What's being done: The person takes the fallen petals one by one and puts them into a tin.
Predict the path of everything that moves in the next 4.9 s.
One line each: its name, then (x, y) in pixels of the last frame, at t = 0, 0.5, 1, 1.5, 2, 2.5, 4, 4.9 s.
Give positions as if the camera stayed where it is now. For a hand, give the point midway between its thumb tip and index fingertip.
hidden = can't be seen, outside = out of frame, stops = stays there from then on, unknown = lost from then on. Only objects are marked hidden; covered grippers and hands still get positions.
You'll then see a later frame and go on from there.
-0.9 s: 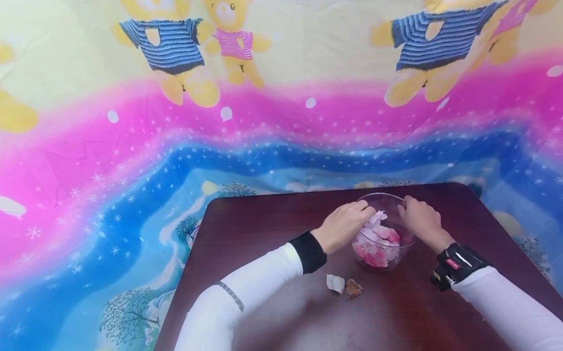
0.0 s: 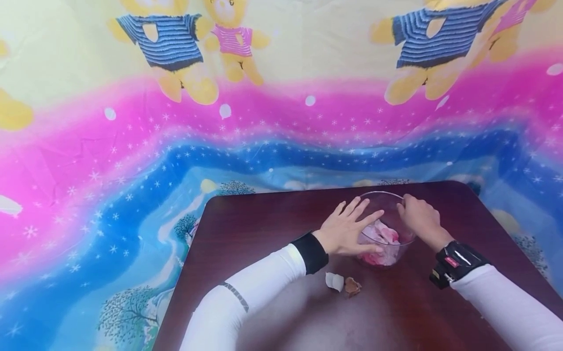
white petal: (334, 282) (334, 282) (334, 282) (334, 282) (334, 282) (334, 282) (340, 308) (361, 269)

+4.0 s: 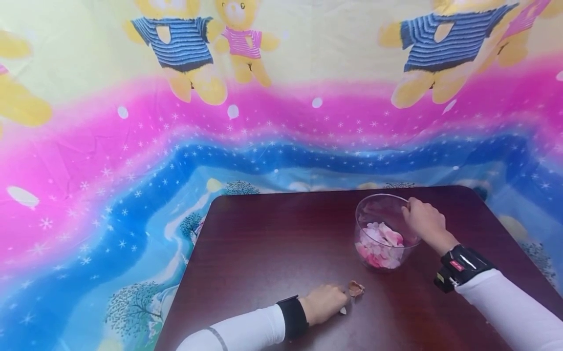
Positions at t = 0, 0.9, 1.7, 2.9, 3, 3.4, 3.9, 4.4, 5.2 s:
white petal: (343, 309) (365, 270) (389, 217) hidden hidden hidden hidden hidden hidden
left hand: (340, 307) (365, 264) (394, 225) (384, 249) (382, 253) (374, 268) (373, 293) (358, 306) (347, 306)

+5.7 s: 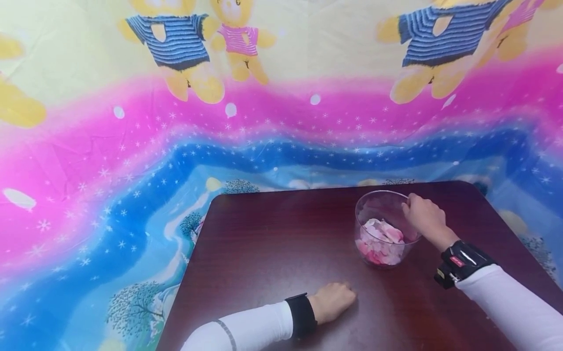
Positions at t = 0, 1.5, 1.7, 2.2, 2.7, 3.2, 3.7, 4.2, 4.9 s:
dried brown petal: hidden (382, 228) (383, 222) (393, 233) (393, 233) (393, 233) (393, 233) (393, 233) hidden
left hand: (348, 302) (382, 230) (382, 221) unknown
right hand: (407, 207) (408, 207) (408, 207) (408, 207) (408, 207) (407, 206) (402, 201) (394, 192) (368, 209)

